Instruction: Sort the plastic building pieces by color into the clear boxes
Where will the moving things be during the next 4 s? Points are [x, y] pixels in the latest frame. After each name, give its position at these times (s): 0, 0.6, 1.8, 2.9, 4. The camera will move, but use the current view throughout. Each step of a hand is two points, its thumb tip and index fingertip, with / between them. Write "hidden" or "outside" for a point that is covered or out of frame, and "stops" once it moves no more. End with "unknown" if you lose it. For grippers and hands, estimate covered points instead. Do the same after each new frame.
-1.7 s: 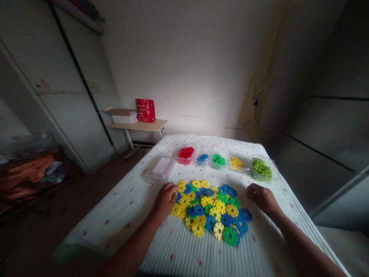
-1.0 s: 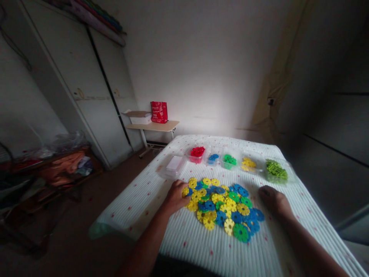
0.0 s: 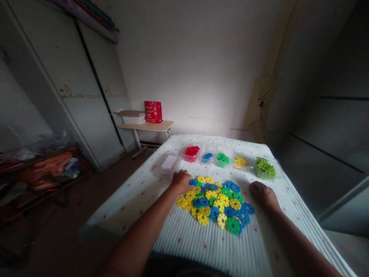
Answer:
bunch of blue snowflake pieces: [193, 182] [193, 178] [194, 179] [206, 148] [208, 155]
left hand: [192, 187]/[191, 184] [191, 183]/[192, 178] [193, 185]/[195, 181] [206, 152]/[206, 147] [183, 182]/[186, 182]

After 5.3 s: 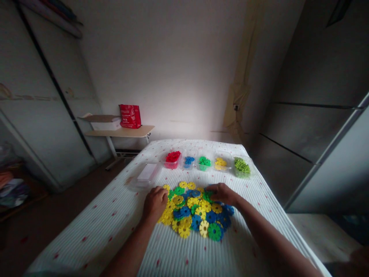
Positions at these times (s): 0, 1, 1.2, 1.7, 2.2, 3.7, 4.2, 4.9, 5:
pile of mixed plastic snowflake pieces: [195, 210] [195, 210] [195, 210] [196, 209] [192, 188] [192, 193] stops
green snowflake piece: [208, 194] [206, 156] hidden hidden hidden hidden hidden hidden hidden
left hand: [165, 194]/[168, 195] [166, 194]/[169, 194] [168, 194]/[171, 194] [178, 233]/[178, 196] [185, 197]/[186, 180] [173, 192]/[176, 182] [173, 190]/[179, 184] [171, 185]/[175, 181] [172, 186]/[175, 183]
right hand: [210, 199]/[205, 193] [210, 161]/[210, 159] [213, 168]/[212, 170] [221, 258]/[215, 210] [197, 193]/[197, 179] [221, 183]/[218, 183] stops

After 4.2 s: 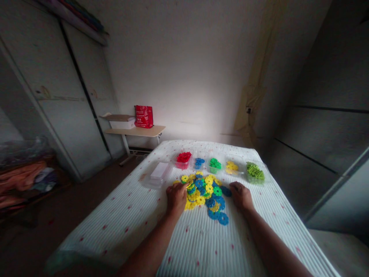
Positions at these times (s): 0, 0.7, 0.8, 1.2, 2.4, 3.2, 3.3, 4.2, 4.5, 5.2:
yellow snowflake piece: [188, 185] [186, 186] [187, 187] [186, 187] [233, 161] hidden hidden hidden hidden hidden
blue snowflake piece: [227, 192] [227, 192] [227, 192] [227, 192] [227, 192] [225, 189] [225, 189] [224, 189] [214, 169] hidden
right hand: [232, 187]/[228, 187] [232, 187]/[228, 187] [231, 187]/[228, 187] [232, 187]/[228, 187] [235, 162]/[233, 159] [226, 192]/[224, 187] [227, 193]/[224, 188] [227, 190]/[226, 188] [216, 170]/[214, 167] [219, 192]/[219, 191]

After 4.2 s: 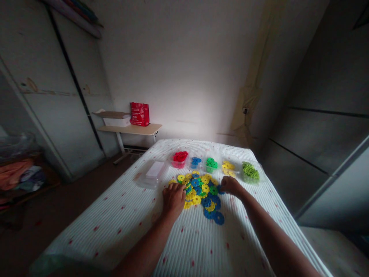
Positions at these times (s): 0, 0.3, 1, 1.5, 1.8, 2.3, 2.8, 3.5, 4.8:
blue snowflake piece: [220, 189] [211, 168] hidden hidden hidden hidden hidden hidden hidden
bunch of green snowflake pieces: [213, 190] [213, 190] [213, 189] [206, 179] [200, 181] [200, 180] [200, 183] [203, 184] [211, 178]
right hand: [224, 190]/[222, 188] [213, 169]/[211, 166] [215, 192]/[216, 190] [210, 180]/[207, 179] [203, 181]/[198, 177] [204, 184]/[198, 178] [203, 186]/[199, 183] [206, 192]/[199, 185] [209, 184]/[210, 180]

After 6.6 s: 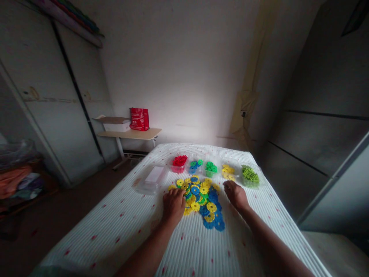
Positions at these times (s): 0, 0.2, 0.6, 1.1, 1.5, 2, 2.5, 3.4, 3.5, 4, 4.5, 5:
left hand: [183, 198]/[186, 193] [182, 198]/[186, 193] [181, 201]/[186, 196] [181, 202]/[187, 196] [182, 202]/[187, 196] [182, 202]/[187, 196] [182, 201]/[186, 196] [183, 201]/[190, 199] [184, 202]/[190, 200] [186, 202]/[194, 203] [180, 197]/[186, 197] [179, 197]/[186, 197]
right hand: [227, 184]/[223, 185] [212, 164]/[209, 162] [194, 164]/[194, 161] [194, 166]/[194, 162] [194, 158]/[194, 158] [189, 165]/[190, 163] [201, 158]/[200, 158] [227, 195]/[226, 198] [227, 194]/[225, 198] [227, 191]/[224, 194] [218, 189]/[217, 188] [215, 185]/[214, 183]

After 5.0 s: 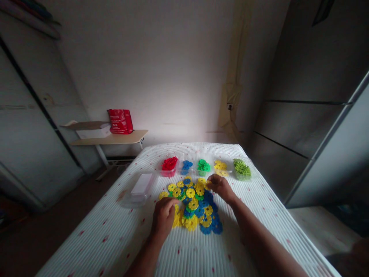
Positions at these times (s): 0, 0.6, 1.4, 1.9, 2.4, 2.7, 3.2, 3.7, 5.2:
bunch of yellow snowflake pieces: [207, 184] [199, 189] [218, 168] hidden hidden hidden hidden hidden hidden
blue snowflake piece: hidden hidden hidden hidden [188, 213] [188, 213] [188, 214] [188, 212] [180, 202]
left hand: [172, 205]/[179, 203] [172, 205]/[180, 204] [172, 205]/[179, 205] [176, 207]/[182, 206] [168, 203]/[174, 200] [171, 205]/[177, 203] [186, 218]/[189, 211] [187, 217]/[190, 208] [176, 204]/[179, 202]
right hand: [208, 184]/[207, 183] [203, 192]/[201, 189] [221, 171]/[218, 169] [221, 187]/[220, 191] stops

